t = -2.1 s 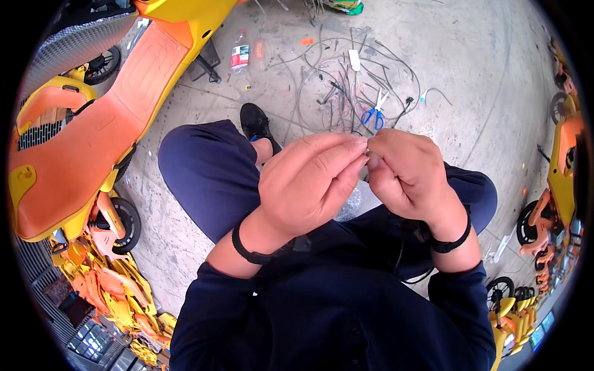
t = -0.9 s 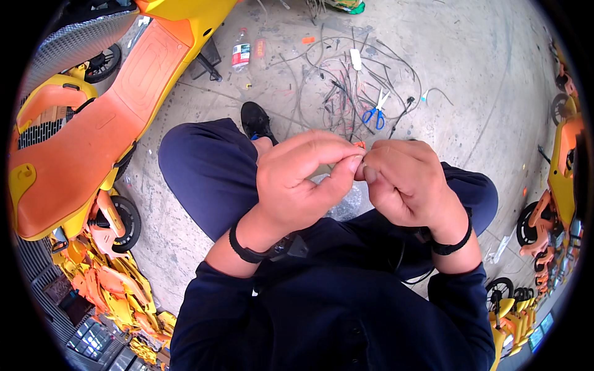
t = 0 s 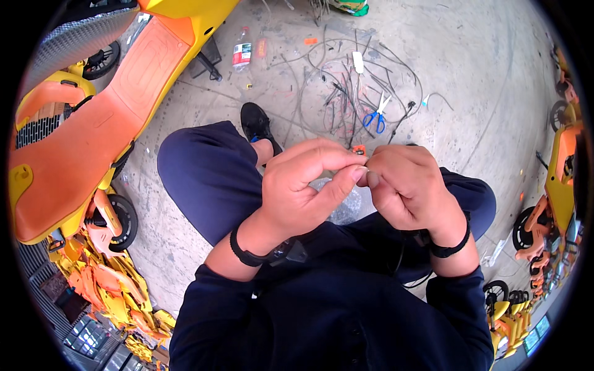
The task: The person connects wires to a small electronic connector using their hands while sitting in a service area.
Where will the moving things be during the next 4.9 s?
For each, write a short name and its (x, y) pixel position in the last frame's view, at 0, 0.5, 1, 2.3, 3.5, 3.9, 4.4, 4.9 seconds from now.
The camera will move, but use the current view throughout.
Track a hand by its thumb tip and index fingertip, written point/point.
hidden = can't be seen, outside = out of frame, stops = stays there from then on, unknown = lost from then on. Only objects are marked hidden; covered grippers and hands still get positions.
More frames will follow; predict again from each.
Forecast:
thin black wire with stripped end: (368, 167) (361, 158) stops
left hand: (355, 169)/(358, 160) (351, 162)/(354, 153) (341, 157)/(338, 153) (350, 163)/(349, 149) (345, 159)/(344, 153) (348, 157)/(348, 150) (347, 161)/(344, 156) (350, 159)/(349, 153)
right hand: (376, 179)/(373, 181) (372, 175)/(364, 174) (379, 166)/(368, 165) (365, 169)/(357, 163) (364, 175)/(359, 167) (367, 173)/(364, 164) (365, 183)/(360, 171) (367, 177)/(363, 165)

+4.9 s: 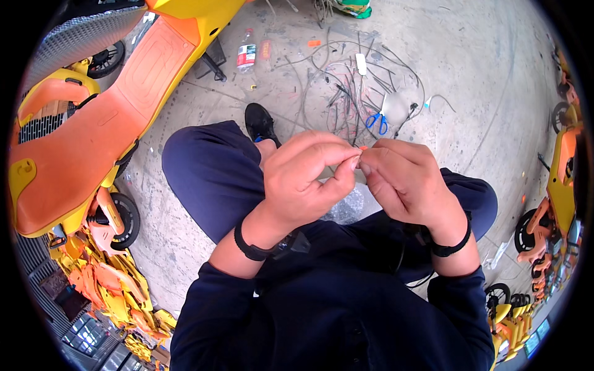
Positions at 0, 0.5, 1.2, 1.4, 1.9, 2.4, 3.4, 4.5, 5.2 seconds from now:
left hand: (353, 156)/(352, 150) (353, 158)/(354, 150) (355, 164)/(354, 153) (353, 157)/(354, 149) (339, 147)/(331, 139) (354, 165)/(355, 151) (332, 157)/(344, 108) (350, 153)/(347, 141) (341, 152)/(341, 146)
right hand: (369, 174)/(365, 162) (373, 175)/(366, 163) (377, 176)/(366, 168) (374, 170)/(365, 161) (365, 172)/(362, 165) (377, 162)/(367, 165) (368, 159)/(361, 164) (365, 159)/(360, 154) (360, 169)/(357, 162)

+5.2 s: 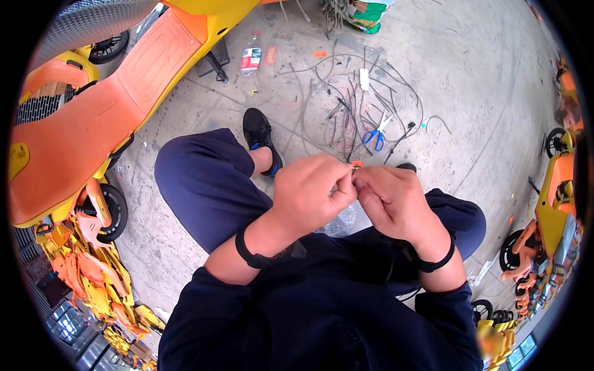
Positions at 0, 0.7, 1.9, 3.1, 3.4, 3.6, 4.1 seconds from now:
thin black wire with stripped end: (355, 174) (364, 173) (365, 179) (343, 187) (354, 191) (365, 181) (362, 188)
left hand: (344, 171)/(346, 166) (356, 183)/(360, 171) (354, 180)/(361, 168) (334, 181)/(334, 185) (347, 183)/(348, 173) (344, 177)/(343, 156) (350, 193)/(358, 181)
right hand: (362, 189)/(359, 183) (378, 181)/(372, 182) (373, 188)/(365, 182) (362, 197)/(351, 191) (366, 205)/(356, 211) (377, 198)/(367, 208) (371, 199)/(368, 204)

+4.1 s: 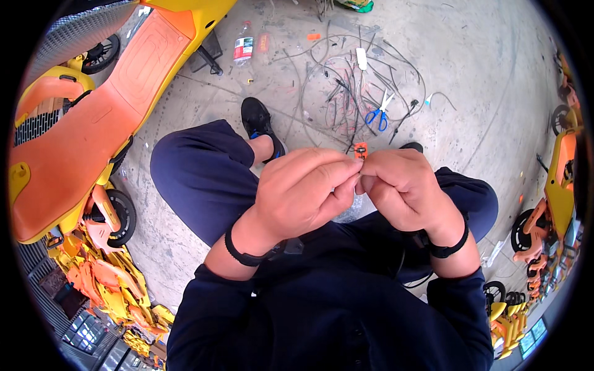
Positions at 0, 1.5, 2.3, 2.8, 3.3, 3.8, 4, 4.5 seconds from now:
left hand: (349, 175)/(356, 162) (358, 174)/(357, 164) (338, 156)/(331, 149) (354, 175)/(360, 159) (345, 163)/(351, 162) (340, 159)/(342, 152) (353, 167)/(353, 158) (347, 159)/(346, 150)
right hand: (372, 181)/(368, 187) (380, 185)/(375, 188) (382, 185)/(374, 192) (377, 180)/(377, 180) (374, 178)/(373, 180) (378, 177)/(371, 181) (387, 181)/(378, 191) (385, 164)/(377, 174)

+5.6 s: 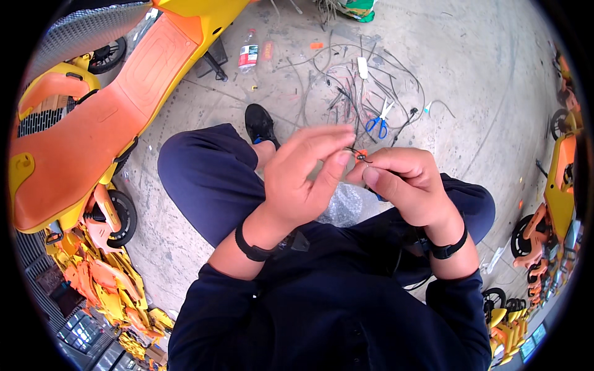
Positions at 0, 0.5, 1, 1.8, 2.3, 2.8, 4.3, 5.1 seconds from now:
thin black wire with stripped end: (364, 160) (362, 159) (351, 169) (371, 165) (359, 170) (364, 157) (360, 164) (360, 158)
left hand: (348, 157)/(352, 142) (357, 162)/(352, 150) (342, 155)/(338, 157) (351, 160)/(359, 145) (345, 180)/(342, 179) (337, 146)/(333, 132) (330, 137)/(344, 149) (362, 165)/(357, 150)
right hand: (367, 175)/(354, 178) (365, 174)/(358, 165) (358, 182)/(347, 175) (373, 180)/(363, 181) (369, 170)/(363, 172) (372, 172)/(359, 175) (368, 179)/(354, 180) (366, 171)/(360, 168)

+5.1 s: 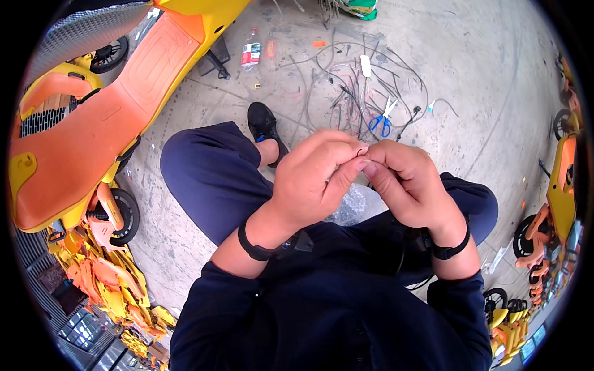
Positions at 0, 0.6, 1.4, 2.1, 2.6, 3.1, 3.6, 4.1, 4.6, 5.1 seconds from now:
thin black wire with stripped end: (364, 157) (357, 169) (361, 156) (357, 156) (362, 164) (367, 157) (361, 160) (364, 168) (372, 168) (364, 174)
left hand: (365, 164)/(360, 149) (349, 155)/(351, 162) (356, 157)/(350, 151) (353, 151)/(348, 150) (346, 152)/(350, 151) (362, 165)/(358, 151) (360, 158)/(354, 152) (349, 164)/(353, 162) (356, 167)/(362, 134) (344, 172)/(358, 164)
right hand: (370, 170)/(363, 167) (365, 184)/(353, 188) (367, 165)/(361, 164) (365, 169)/(356, 166) (367, 180)/(357, 178) (369, 171)/(362, 168) (370, 175)/(362, 170) (365, 187)/(358, 184) (375, 186)/(363, 187) (371, 184)/(356, 191)

